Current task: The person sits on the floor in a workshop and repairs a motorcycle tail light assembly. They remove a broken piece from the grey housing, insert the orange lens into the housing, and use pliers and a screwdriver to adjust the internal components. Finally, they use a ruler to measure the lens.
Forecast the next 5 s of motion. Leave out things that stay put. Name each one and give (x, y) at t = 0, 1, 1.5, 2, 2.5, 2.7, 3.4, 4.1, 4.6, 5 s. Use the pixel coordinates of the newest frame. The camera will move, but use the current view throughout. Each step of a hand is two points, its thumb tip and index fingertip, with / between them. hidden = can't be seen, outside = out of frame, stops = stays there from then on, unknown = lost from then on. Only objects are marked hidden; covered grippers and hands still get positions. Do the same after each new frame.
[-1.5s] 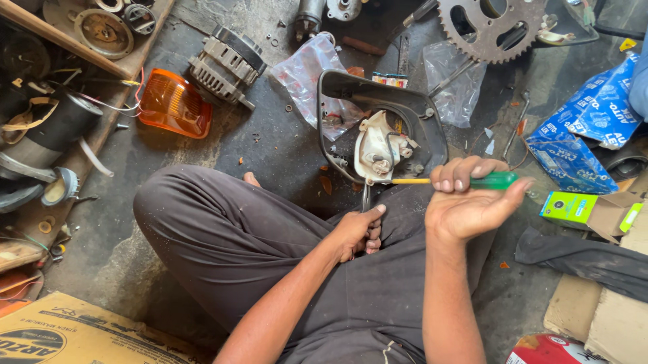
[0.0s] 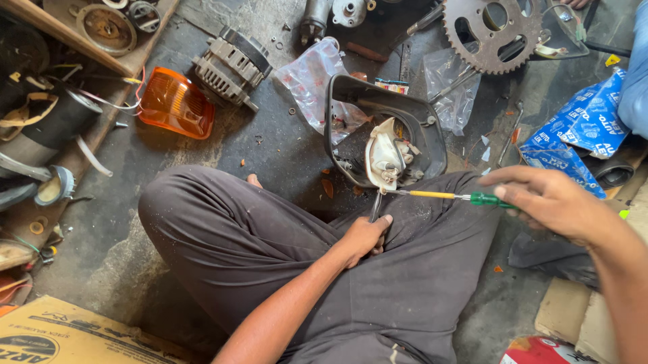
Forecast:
green-handled screwdriver with yellow shaft: (461, 197) (448, 200) (455, 209) (444, 197) (438, 176) (436, 174) (414, 187) (408, 186) (433, 182) (412, 186)
pink-handled needle-nose pliers: (376, 212) (372, 218) (378, 218) (373, 218) (373, 214) (366, 212) (360, 216) stops
left hand: (392, 215)/(382, 232) (387, 223)/(382, 239) (391, 221)/(385, 241) (389, 222)/(382, 241) (387, 218)/(376, 236) (385, 217)/(375, 233) (378, 223)/(368, 236) stops
right hand: (495, 189)/(481, 191) (454, 212)/(457, 196) (454, 212)/(457, 213) (442, 205)/(468, 204) (455, 163)/(454, 157) (497, 143)/(466, 145) (468, 178)/(447, 194) (456, 185)/(445, 204) (472, 179)/(449, 177) (460, 175)/(448, 199)

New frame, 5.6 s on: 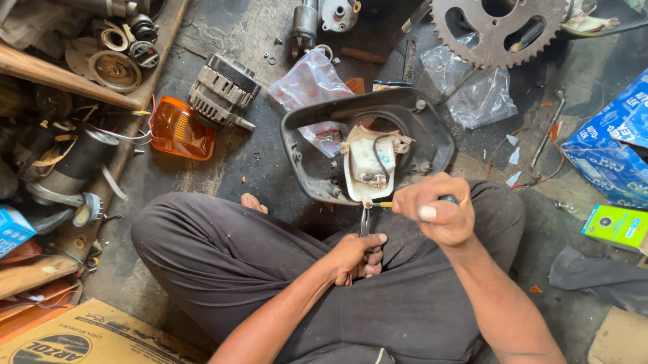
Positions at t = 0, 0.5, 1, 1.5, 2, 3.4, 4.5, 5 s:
green-handled screwdriver with yellow shaft: (393, 204) (409, 200) (393, 205) (393, 177) (385, 169) (417, 155) stops
pink-handled needle-nose pliers: (364, 229) (364, 227) (367, 227) (366, 223) (365, 219) (336, 305) hidden (515, 245)
grey plastic light housing: (367, 140) (351, 145) (323, 168) (315, 169) (313, 153) stops
white lamp unit with orange lens: (371, 164) (359, 162) (340, 170) (334, 169) (336, 159) (330, 231) (324, 239) (322, 235)
left hand: (385, 238)/(372, 250) (383, 233)/(367, 247) (389, 236)/(373, 250) (388, 225)/(375, 243) (384, 223)/(392, 233) (346, 247)/(357, 176) (330, 244)/(357, 188) (356, 259)/(332, 195)
right hand: (432, 213)/(434, 220) (454, 195)/(431, 195) (434, 198)/(434, 219) (364, 184)/(391, 157) (329, 172)/(347, 140) (366, 265)/(352, 254) (361, 262)/(375, 258) (476, 281)/(496, 250)

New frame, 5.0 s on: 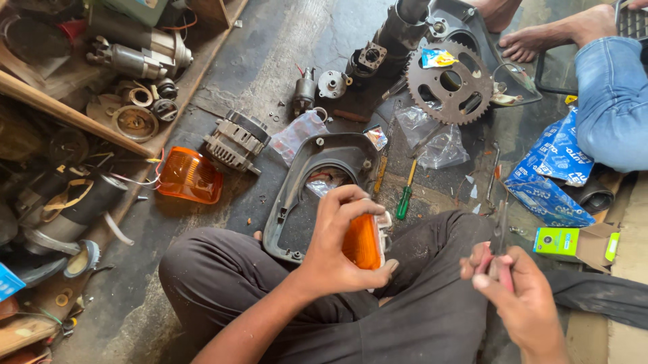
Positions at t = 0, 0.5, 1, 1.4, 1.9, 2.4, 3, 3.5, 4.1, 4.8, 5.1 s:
pink-handled needle-nose pliers: (499, 248) (407, 247) (414, 247) (420, 246) (418, 243) (420, 244) (400, 251) (425, 243) (412, 241) (415, 243) (409, 259)
white lamp unit with orange lens: (364, 243) (358, 235) (359, 233) (357, 233) (348, 228) (343, 225) (329, 219) (356, 221) (355, 227) (342, 222) (336, 219)
left hand: (390, 263)/(376, 206) (387, 246)/(367, 198) (387, 243)/(370, 201) (384, 241)/(373, 203) (375, 238)/(374, 204) (372, 233)/(379, 207) (366, 224)/(376, 202) (382, 233)/(375, 196) (383, 235)/(378, 200) (374, 234)/(380, 206) (370, 232)/(385, 211)
right hand: (476, 283)/(486, 256) (420, 276)/(416, 260) (424, 272)/(423, 262) (423, 262)/(428, 248) (425, 256)/(434, 258) (419, 256)/(429, 240) (393, 262)/(402, 260) (433, 272)/(429, 242) (423, 264)/(419, 225) (420, 254)/(427, 247) (416, 267)/(418, 266)

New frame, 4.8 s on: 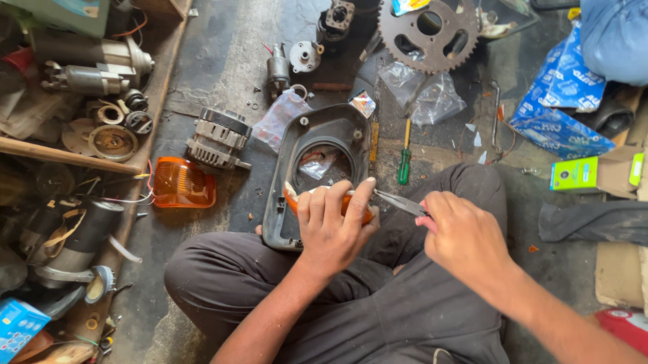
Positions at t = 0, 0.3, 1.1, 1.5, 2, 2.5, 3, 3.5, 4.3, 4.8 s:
pink-handled needle-nose pliers: (416, 209) (415, 225) (407, 225) (421, 215) (421, 215) (415, 227) (409, 237) (427, 213) (416, 213) (416, 214)
white lamp unit with orange lens: (334, 203) (329, 201) (358, 207) (360, 208) (355, 204) (345, 203) (338, 191) (360, 212) stops
left hand: (371, 208)/(369, 180) (367, 207)/(377, 183) (383, 213)/(374, 181) (386, 213)/(377, 180) (382, 210)/(379, 181) (379, 212)/(382, 186) (378, 206)/(384, 190) (391, 222)/(372, 173) (391, 215)/(374, 175) (394, 214)/(376, 175)
right hand: (423, 220)/(430, 211) (423, 231)/(426, 230) (417, 254)/(406, 228) (434, 232)/(427, 203) (430, 232)/(426, 211) (430, 248)/(426, 236) (427, 277)/(421, 258) (438, 239)/(426, 205) (425, 230)/(418, 202) (427, 236)/(416, 200)

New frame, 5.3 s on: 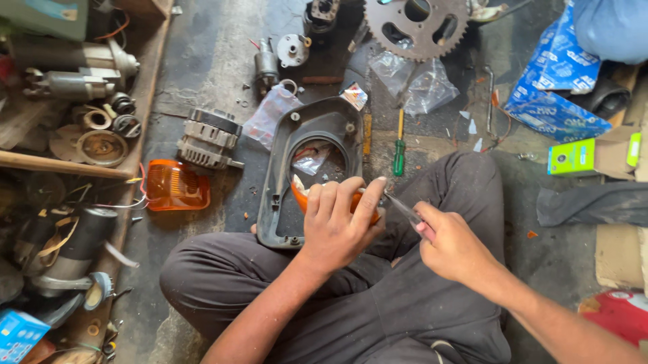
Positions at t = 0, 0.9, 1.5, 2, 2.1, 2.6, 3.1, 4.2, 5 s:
pink-handled needle-nose pliers: (413, 216) (416, 253) (411, 237) (435, 199) (437, 201) (446, 224) (442, 226) (450, 223) (460, 238)
white lamp unit with orange lens: (337, 201) (340, 186) (363, 218) (361, 245) (359, 248) (377, 246) (386, 247) (393, 247) (398, 255)
left hand: (375, 207)/(379, 175) (373, 205)/(397, 201) (388, 225)/(366, 173) (367, 230)/(386, 187) (363, 229)/(391, 195) (388, 228)/(401, 219) (394, 234)/(409, 225) (406, 235)/(412, 217) (415, 242)/(417, 224)
right hand: (426, 228)/(418, 220) (435, 308)/(429, 282) (424, 263)/(414, 240) (466, 222)/(448, 210) (469, 220)/(451, 210) (475, 233)/(459, 222) (472, 237)/(454, 222) (477, 234)/(458, 222) (484, 251)/(473, 244)

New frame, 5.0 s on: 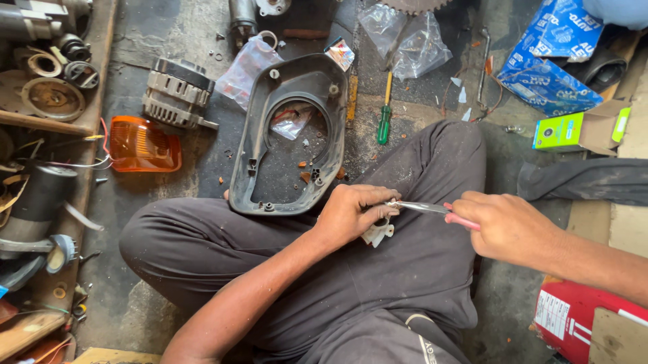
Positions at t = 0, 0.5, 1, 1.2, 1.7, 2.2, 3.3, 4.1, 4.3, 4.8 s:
pink-handled needle-nose pliers: (438, 209) (441, 216) (448, 203) (447, 203) (453, 205) (434, 138) hidden (408, 141) (407, 136) (398, 134)
grey plastic light housing: (289, 134) (289, 134) (289, 134) (289, 134) (289, 134) (289, 134) (221, 15) (218, 21) stops
white lamp unit with orange lens: (376, 224) (377, 224) (377, 226) (377, 225) (383, 223) (352, 185) (235, 173) (355, 167) (350, 162) (344, 166)
left hand: (393, 212)/(396, 194) (397, 214)/(398, 196) (403, 217)/(403, 197) (403, 218)/(401, 198) (409, 212)/(408, 196) (348, 152)/(347, 133) (200, 134)/(191, 110) (371, 152)/(372, 128) (361, 135)/(360, 119) (373, 150)/(367, 133)
right hand: (461, 222)/(451, 215) (466, 236)/(458, 240) (490, 222)/(457, 204) (485, 221)/(454, 201) (485, 216)/(482, 214) (457, 170)/(440, 161) (245, 28)/(277, 34) (442, 158)/(414, 143) (445, 152)/(413, 138) (419, 141)/(410, 131)

